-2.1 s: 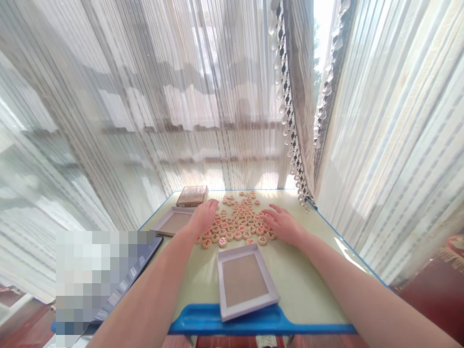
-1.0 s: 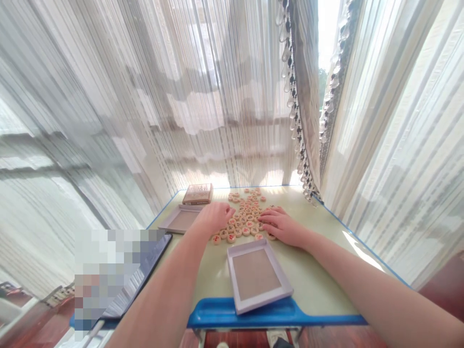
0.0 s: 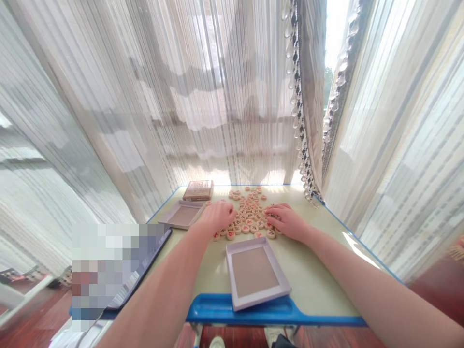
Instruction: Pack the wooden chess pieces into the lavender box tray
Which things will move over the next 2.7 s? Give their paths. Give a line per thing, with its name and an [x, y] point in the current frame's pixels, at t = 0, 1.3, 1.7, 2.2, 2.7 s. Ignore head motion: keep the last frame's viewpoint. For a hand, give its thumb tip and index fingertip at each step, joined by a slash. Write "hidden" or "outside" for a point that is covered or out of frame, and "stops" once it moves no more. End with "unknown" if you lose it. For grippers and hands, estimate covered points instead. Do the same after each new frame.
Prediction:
left hand: [235, 211]/[228, 220] [231, 215]/[231, 212] [205, 238]/[196, 228] [204, 240]/[190, 233] [205, 244]/[187, 231]
right hand: [268, 217]/[264, 214] [272, 214]/[268, 207] [279, 208]/[276, 207] unknown

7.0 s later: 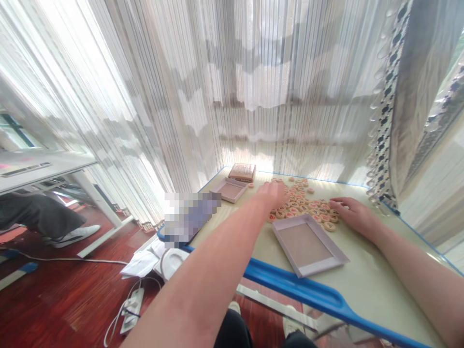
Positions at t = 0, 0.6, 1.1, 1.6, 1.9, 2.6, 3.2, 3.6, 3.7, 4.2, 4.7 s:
left hand: [286, 199]/[281, 193] [276, 193]/[277, 195] [277, 197]/[283, 199] [266, 193]/[274, 191] [276, 197]/[278, 199] [259, 195]/[265, 195] [255, 198]/[261, 194] [259, 197]/[264, 196] [260, 196]/[264, 195] [271, 194]/[273, 193] [280, 198]/[279, 197]
right hand: [329, 202]/[328, 202] [321, 206]/[318, 204] [309, 220]/[301, 215] [310, 222]/[311, 227] [312, 213]/[305, 215] [313, 216]/[306, 215] [315, 213]/[310, 211] [307, 220]/[304, 220] [307, 221]/[305, 222] [306, 225]/[310, 232] [307, 227]/[306, 233]

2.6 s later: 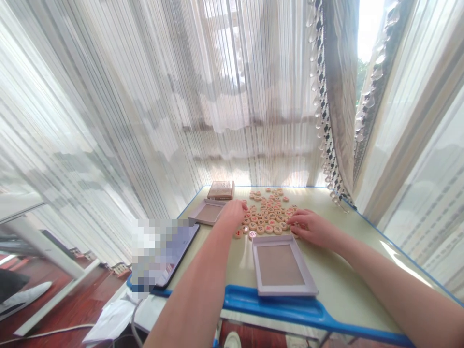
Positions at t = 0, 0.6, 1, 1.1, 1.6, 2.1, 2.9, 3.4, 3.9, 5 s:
left hand: [241, 213]/[247, 211] [237, 217]/[244, 212] [242, 215]/[246, 213] [242, 214]/[246, 212] [252, 211]/[254, 209] [260, 213]/[260, 212] [275, 219]/[274, 215] [280, 223]/[283, 216] [281, 221]/[284, 220] [258, 242]/[259, 242]
right hand: [292, 227]/[286, 226] [294, 223]/[290, 221] [287, 233]/[285, 232] [287, 234]/[286, 234] [286, 239]/[292, 243] [288, 240]/[288, 245] [281, 230]/[276, 222] [280, 227]/[277, 223] [281, 226]/[278, 221] [274, 258]/[270, 254]

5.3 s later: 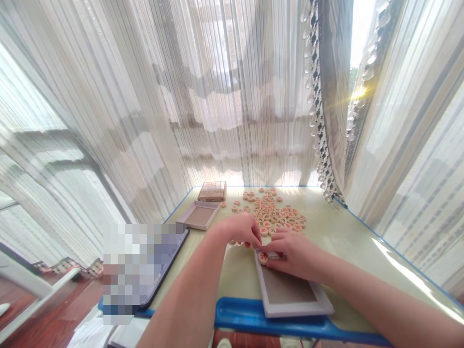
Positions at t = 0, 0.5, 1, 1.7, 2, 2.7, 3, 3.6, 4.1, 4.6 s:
left hand: [259, 249]/[259, 248] [260, 250]/[261, 249] [251, 230]/[254, 230] [243, 216]/[248, 215] [232, 219]/[240, 213] [220, 233]/[230, 222] [218, 231]/[226, 221] [220, 231]/[229, 221] [225, 228]/[227, 223] [225, 228]/[229, 222]
right hand: [266, 262]/[259, 256] [266, 263]/[260, 257] [267, 259]/[265, 257] [282, 228]/[279, 230] [288, 217]/[285, 213] [304, 217]/[296, 214] [300, 216]/[296, 215] [296, 217]/[294, 215] [296, 217]/[294, 213] [301, 211]/[299, 207]

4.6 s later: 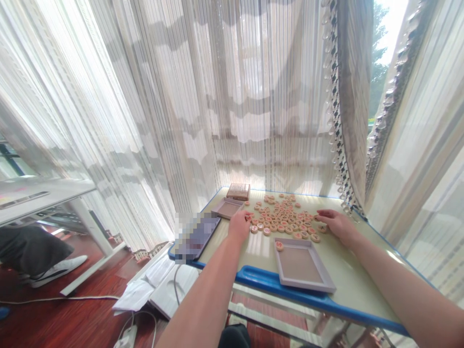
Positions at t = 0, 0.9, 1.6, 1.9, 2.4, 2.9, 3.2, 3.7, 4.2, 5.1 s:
left hand: [248, 220]/[251, 216] [247, 220]/[251, 217] [252, 201]/[258, 199] [255, 204]/[260, 204] [257, 206]/[260, 208] [266, 214]/[268, 217] [255, 211]/[262, 212] [257, 213]/[264, 217] [263, 215]/[268, 219] [281, 232]/[277, 236]
right hand: [317, 215]/[316, 212] [313, 219]/[313, 217] [310, 214]/[308, 215] [309, 214]/[308, 214] [308, 216]/[305, 217] [294, 233]/[288, 228] [292, 239]/[290, 241] [295, 230]/[292, 235] [297, 230]/[292, 232] [303, 226]/[300, 226]

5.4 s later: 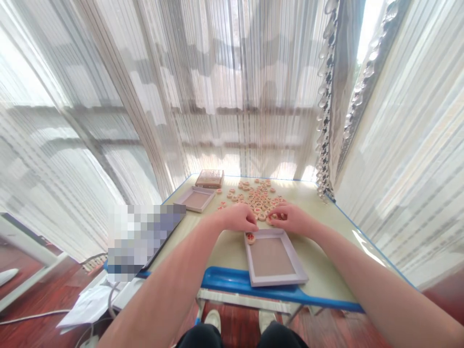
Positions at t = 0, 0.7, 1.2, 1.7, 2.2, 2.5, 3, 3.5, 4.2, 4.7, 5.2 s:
round wooden chess piece with red character: [250, 238] [250, 238] [248, 226] [247, 215] [246, 213] [247, 217] [247, 219] [246, 221] [248, 229] stops
left hand: [254, 228]/[253, 233] [251, 221]/[252, 223] [247, 231]/[248, 231] [249, 221]/[249, 219] [248, 221]/[250, 220] [248, 226]/[250, 225] [250, 228]/[251, 228] [251, 231]/[253, 227] [238, 195]/[233, 193] [232, 193]/[232, 193] [223, 197]/[232, 190]
right hand: [270, 221]/[267, 219] [275, 216]/[275, 216] [266, 223]/[266, 221] [262, 235]/[263, 234] [288, 201]/[290, 202] [298, 199]/[299, 200] [297, 198]/[297, 198] [296, 197]/[298, 198] [291, 200]/[287, 199] [291, 200]/[288, 199] [288, 201]/[285, 202]

